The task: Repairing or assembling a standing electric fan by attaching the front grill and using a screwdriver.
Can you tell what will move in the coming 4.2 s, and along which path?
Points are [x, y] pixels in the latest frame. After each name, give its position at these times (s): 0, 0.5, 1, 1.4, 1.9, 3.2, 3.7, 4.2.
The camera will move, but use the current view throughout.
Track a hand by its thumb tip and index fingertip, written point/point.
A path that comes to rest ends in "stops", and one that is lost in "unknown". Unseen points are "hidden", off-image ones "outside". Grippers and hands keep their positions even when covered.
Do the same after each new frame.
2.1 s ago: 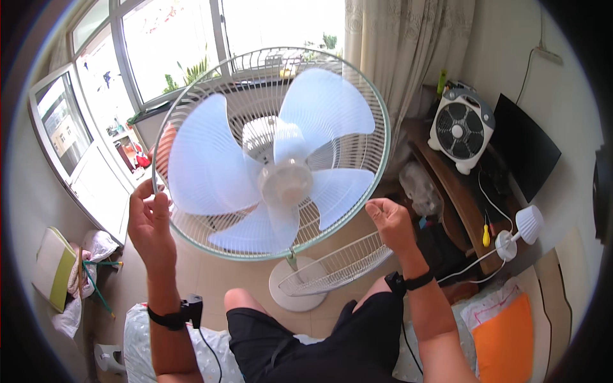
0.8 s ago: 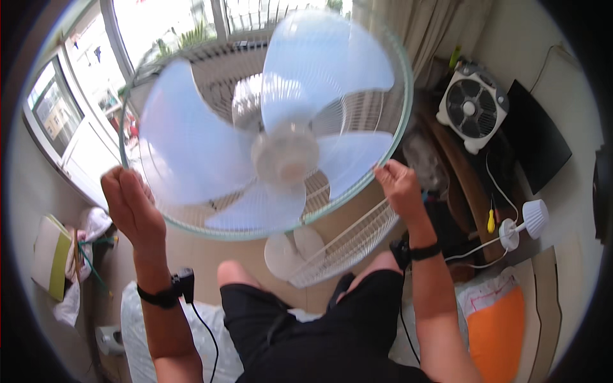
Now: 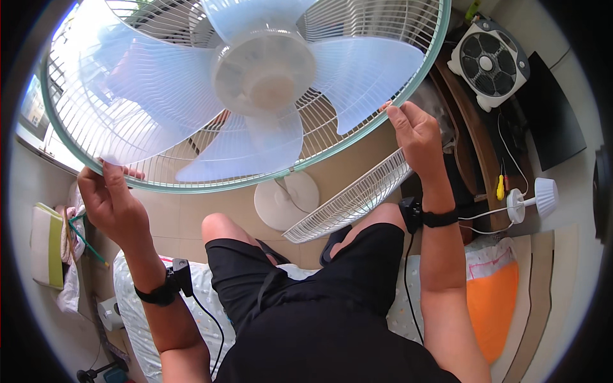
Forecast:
white wire front grill with green center badge: [352, 198] [351, 188] [354, 193] [358, 201] [368, 212] [373, 220] [381, 229] [352, 203]
left hand: [107, 163]/[108, 161] [132, 183]/[130, 182] [177, 189]/[168, 178] [198, 186]/[191, 180] [200, 186]/[194, 179] [260, 173]/[271, 170] [256, 192]/[270, 188] [225, 256]/[237, 231]
right hand: [393, 106]/[386, 114] [389, 99]/[379, 105] [387, 107]/[379, 111] [400, 128]/[393, 127] [434, 131]/[426, 127] [447, 154]/[440, 149] [477, 121]/[468, 119] [492, 103]/[478, 103]

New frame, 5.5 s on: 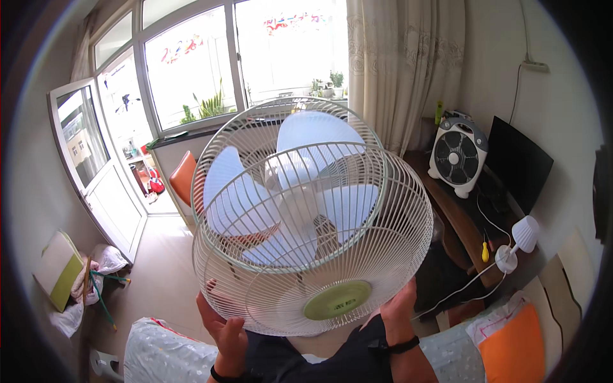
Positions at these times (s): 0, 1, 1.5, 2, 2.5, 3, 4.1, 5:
white wire front grill with green center badge: [316, 254] [301, 215] [307, 222] [304, 229] [315, 224] [311, 219] [306, 230] [303, 225]
left hand: [235, 318]/[211, 283] [222, 275]/[193, 249] unknown
right hand: [413, 266]/[401, 261] [399, 239]/[389, 229] [399, 240]/[389, 229] [399, 234]/[392, 223] [395, 220]/[386, 209] [389, 224]/[380, 211] [386, 230]/[372, 232] [383, 228]/[377, 219]

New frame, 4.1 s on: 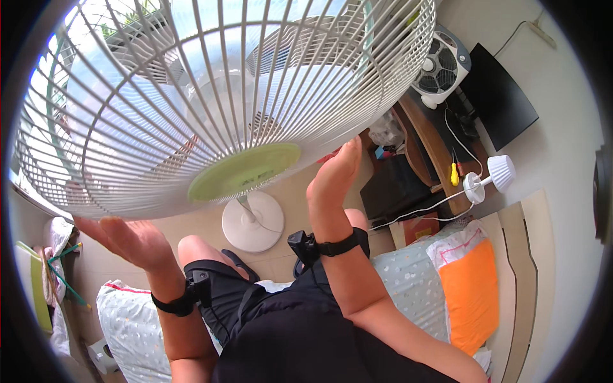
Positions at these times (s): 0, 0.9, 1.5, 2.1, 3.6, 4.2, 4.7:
white standing fan with pale blue blades: [220, 96] [220, 96] [223, 94] [216, 95] [227, 167] [233, 173] [220, 93]
white wire front grill with green center badge: [239, 144] [234, 136] [234, 130] [232, 131] [227, 142] [235, 137] [227, 133]
left hand: [96, 214]/[77, 181] [92, 209]/[76, 193] [95, 199]/[76, 185] [92, 184]/[73, 174] [94, 169]/[78, 180] [96, 161]/[70, 183] [99, 184]/[82, 194]
right hand: [356, 138]/[337, 139] [354, 135]/[345, 121] [347, 131]/[345, 121] [353, 127]/[354, 113] [347, 131]/[348, 101] [365, 139]/[355, 108] [354, 141]/[355, 115]

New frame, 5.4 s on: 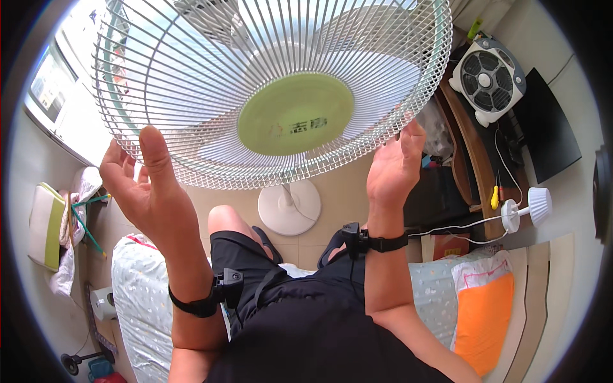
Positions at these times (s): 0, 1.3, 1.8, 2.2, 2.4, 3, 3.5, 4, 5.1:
white standing fan with pale blue blades: [283, 62] [285, 95] [284, 94] [281, 87] [275, 64] [284, 68] [290, 47] [290, 40] [273, 78]
white wire front grill with green center badge: [290, 107] [294, 105] [290, 104] [289, 104] [286, 104] [289, 102] [288, 95] [288, 92] [296, 137]
left hand: [150, 128]/[122, 138] [155, 103]/[125, 122] [153, 105]/[128, 122] [133, 114]/[135, 129] [121, 115]/[129, 130] [122, 119]/[128, 125] [119, 115]/[127, 94] [121, 102]/[123, 86] [136, 121]/[111, 107]
right hand: [407, 136]/[409, 114] [401, 130]/[408, 115] [404, 130]/[409, 116] [411, 128]/[409, 116] [415, 126]/[413, 116] [417, 127]/[414, 118] [422, 118]/[414, 96] [423, 101]/[408, 85] [455, 170]/[447, 143]

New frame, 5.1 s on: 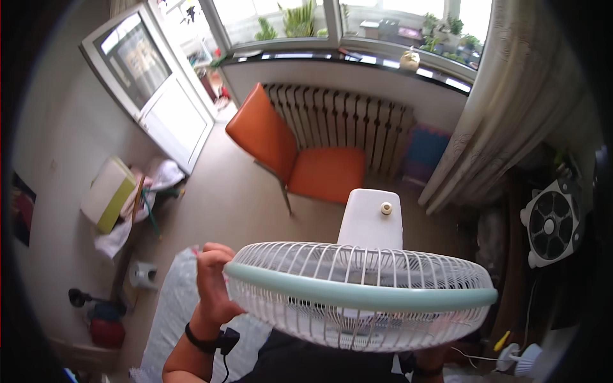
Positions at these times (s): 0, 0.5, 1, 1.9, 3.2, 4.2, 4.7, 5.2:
white standing fan with pale blue blades: [364, 263] [366, 276] [370, 280] [363, 307] [343, 295] [252, 274] [252, 273] [248, 269]
white wire front grill with green center badge: [356, 326] [355, 334] [358, 339] hidden [336, 380] [240, 361] [241, 354] [231, 363]
yellow-handled screwdriver: [502, 340] [502, 340] [502, 340] [502, 340] [502, 340] [498, 352] [509, 349] [474, 319]
left hand: [260, 311]/[229, 259] [255, 307]/[235, 260] [231, 290]/[220, 251] [235, 304]/[224, 275] [286, 313]/[292, 294] [159, 312]/[164, 306] [163, 307]/[168, 308] [194, 325]/[197, 318]
right hand: [457, 348]/[470, 322] [463, 324]/[465, 302] [469, 312]/[466, 299] [452, 323]/[468, 305] [464, 320]/[461, 302] [491, 355]/[494, 358] [502, 355]/[504, 357] [476, 330]/[478, 326]

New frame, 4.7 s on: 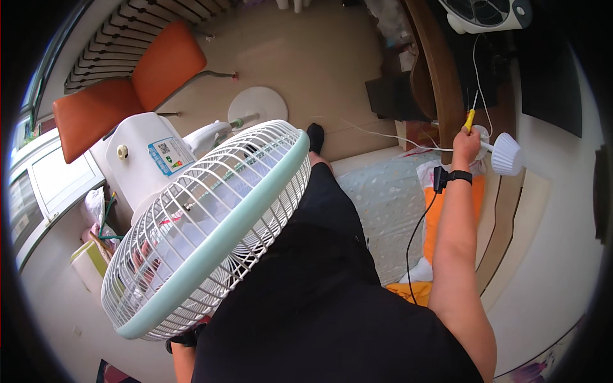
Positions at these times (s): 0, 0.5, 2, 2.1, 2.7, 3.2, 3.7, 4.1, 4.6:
white standing fan with pale blue blades: [182, 206] [175, 210] [184, 141] [181, 149] [194, 157] [188, 145] [186, 141] [180, 150] [185, 174]
white wire front grill with green center badge: [239, 263] [240, 278] [149, 196] [152, 218] [171, 225] [171, 221] [173, 227] [189, 209] [234, 228]
yellow-handled screwdriver: [470, 118] [389, 103] [288, 139] [285, 140] [280, 144] [278, 143] [276, 142] [287, 133] [292, 128]
left hand: [176, 300]/[179, 295] [196, 285]/[194, 278] [236, 166]/[238, 154] [233, 170]/[235, 157] [221, 171]/[220, 156] [215, 172]/[217, 160] [210, 178]/[213, 166] [215, 186]/[219, 173] [219, 192]/[220, 179]
right hand: [465, 127]/[469, 127] [399, 117]/[400, 110] [306, 133]/[294, 132] [303, 132]/[291, 131] [298, 133]/[287, 133] [291, 136]/[282, 133] [289, 135]/[278, 133] [295, 127]/[285, 127] [300, 127]/[291, 124]

